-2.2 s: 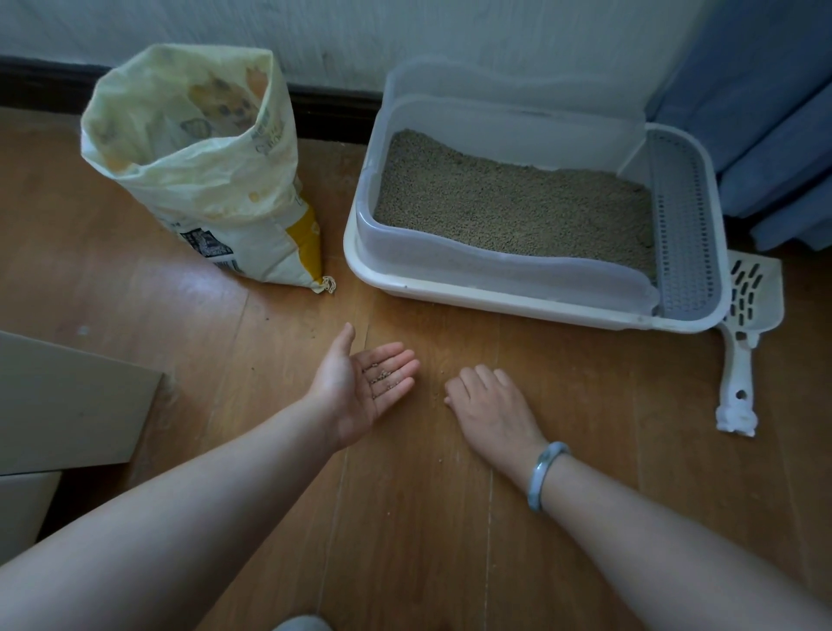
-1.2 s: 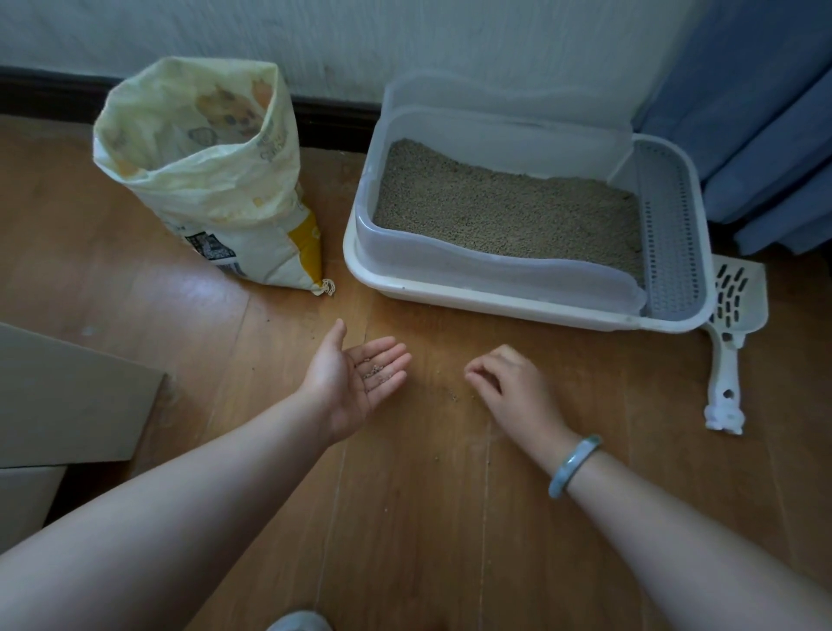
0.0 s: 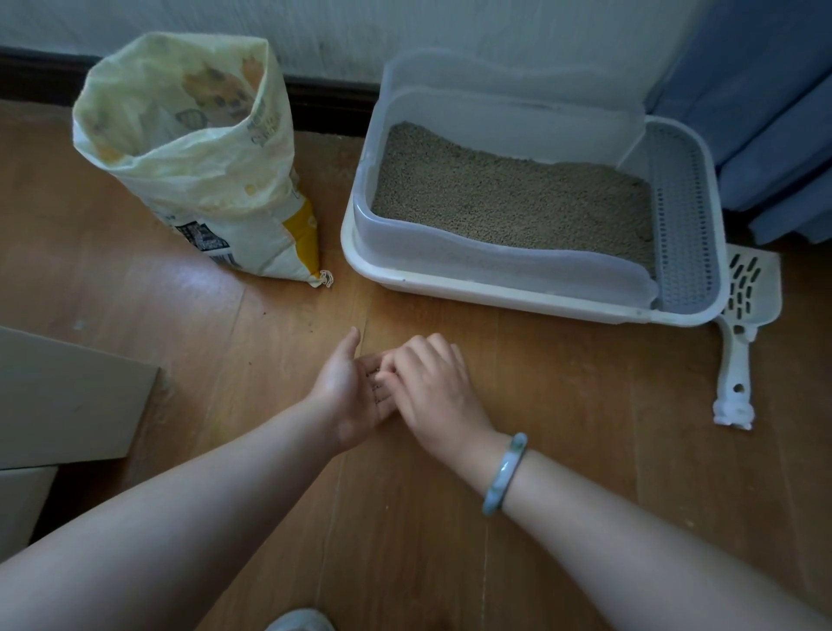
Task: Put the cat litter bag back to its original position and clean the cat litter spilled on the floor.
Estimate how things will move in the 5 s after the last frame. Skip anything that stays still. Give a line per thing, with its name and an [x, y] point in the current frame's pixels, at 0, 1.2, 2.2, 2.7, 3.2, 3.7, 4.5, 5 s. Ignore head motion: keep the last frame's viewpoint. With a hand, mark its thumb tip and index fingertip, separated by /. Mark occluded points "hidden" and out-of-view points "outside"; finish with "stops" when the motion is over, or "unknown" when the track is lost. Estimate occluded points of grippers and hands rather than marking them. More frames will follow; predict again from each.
left hand: [362, 330]/[411, 357] [345, 325]/[396, 349] [347, 325]/[399, 350] [349, 323]/[400, 348] [367, 340]/[415, 366] [350, 329]/[399, 354] [355, 329]/[405, 352] [358, 333]/[407, 359]
right hand: [383, 369]/[390, 374] [452, 388]/[465, 386] [467, 375]/[466, 364] [443, 390]/[450, 388] [404, 377]/[408, 383] [474, 379]/[475, 364] [466, 378]/[474, 377] [391, 378]/[385, 373]

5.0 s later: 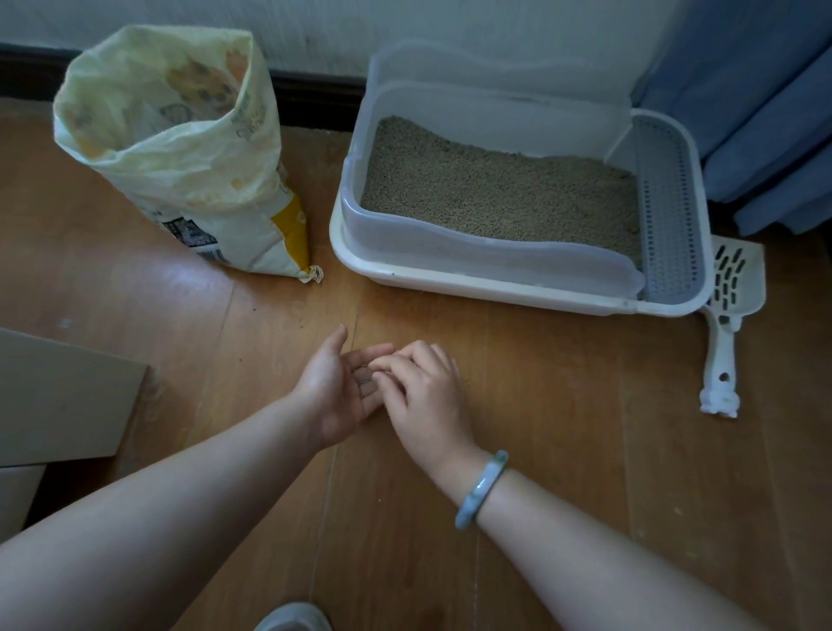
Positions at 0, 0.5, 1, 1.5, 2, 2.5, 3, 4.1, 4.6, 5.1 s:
small handful of cat litter granules: [364, 379] [361, 369] [362, 372] [359, 378] [353, 368] [349, 366] [349, 367] [371, 377] [371, 388] [363, 391]
left hand: [349, 328]/[398, 352] [341, 322]/[391, 345] [340, 324]/[390, 347] [339, 328]/[389, 351] [330, 320]/[382, 341] [326, 320]/[378, 341] [325, 322]/[376, 341] [354, 324]/[408, 355] [350, 333]/[405, 365] [342, 339]/[396, 368]
right hand: [382, 371]/[376, 366] [472, 390]/[477, 376] [454, 364]/[459, 370] [440, 366]/[438, 362] [437, 384]/[440, 383] [439, 353]/[445, 363] [433, 361]/[438, 360] [385, 362]/[388, 362] [463, 402]/[456, 391] [427, 450]/[432, 444]

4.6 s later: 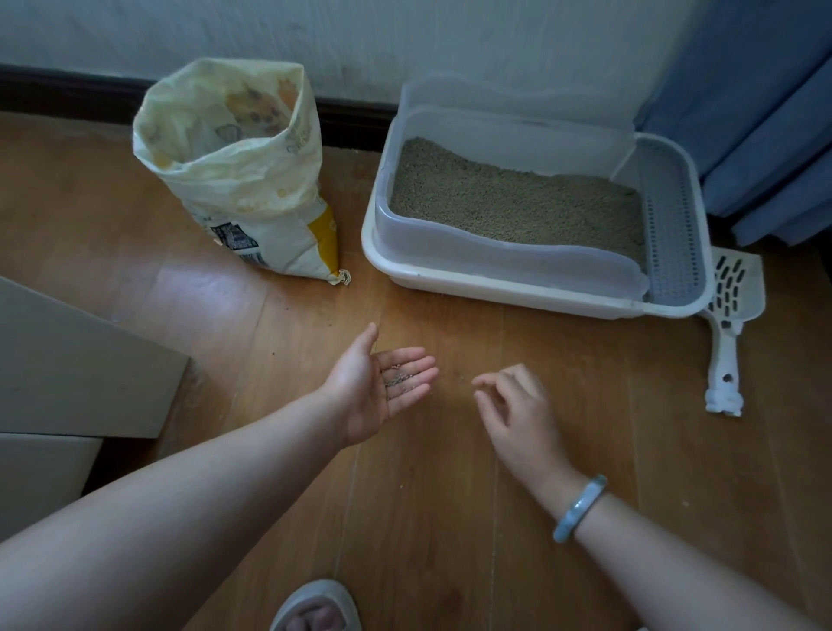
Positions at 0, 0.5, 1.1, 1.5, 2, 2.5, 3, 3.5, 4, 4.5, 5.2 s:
small handful of cat litter granules: [397, 377] [389, 380] [397, 385] [365, 370] [367, 371] [363, 368] [360, 368] [363, 370] [367, 368] [383, 367] [417, 323]
left hand: [378, 326]/[427, 357] [371, 331]/[419, 360] [384, 333]/[430, 364] [345, 325]/[394, 348] [347, 325]/[395, 348] [340, 322]/[389, 345] [340, 322]/[389, 345] [343, 324]/[392, 348] [347, 322]/[395, 346] [362, 321]/[410, 347] [374, 282]/[441, 293]
right hand: [480, 392]/[474, 382] [445, 441]/[450, 434] [416, 371]/[405, 362] [441, 407]/[443, 396] [429, 392]/[432, 387] [429, 391]/[428, 389] [416, 398]/[420, 400] [420, 399]/[418, 400] [457, 378]/[460, 370] [460, 364]/[469, 371] [435, 308]/[429, 307]

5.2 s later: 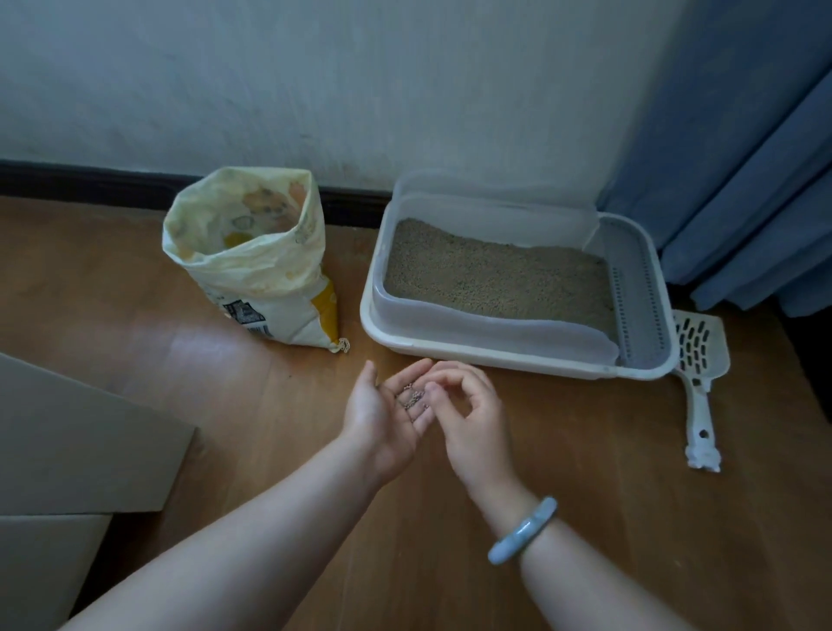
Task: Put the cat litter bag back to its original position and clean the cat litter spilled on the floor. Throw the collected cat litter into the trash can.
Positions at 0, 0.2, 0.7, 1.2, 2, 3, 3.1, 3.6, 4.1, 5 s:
small handful of cat litter granules: [412, 396] [436, 323] hidden hidden hidden hidden hidden hidden hidden hidden
left hand: [372, 359]/[433, 366] [386, 290]/[451, 287] unknown
right hand: [428, 384]/[422, 383] [480, 291]/[464, 278] unknown

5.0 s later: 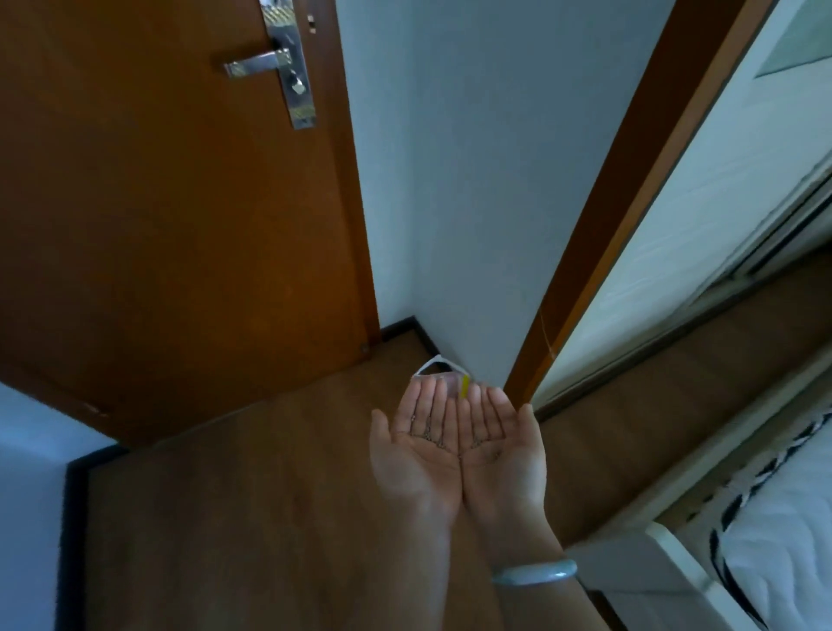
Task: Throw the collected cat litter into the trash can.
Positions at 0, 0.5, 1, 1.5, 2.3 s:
small handful of cat litter granules: [449, 438] [448, 366] [454, 401] [455, 400] hidden
left hand: [382, 408]/[426, 381] [416, 343]/[442, 336] [433, 383]/[450, 377] [434, 379]/[454, 378] [450, 391]/[450, 380]
right hand: [520, 403]/[481, 385] [488, 356]/[471, 346] [479, 390]/[467, 383] [481, 387]/[463, 382] [463, 384]/[455, 385]

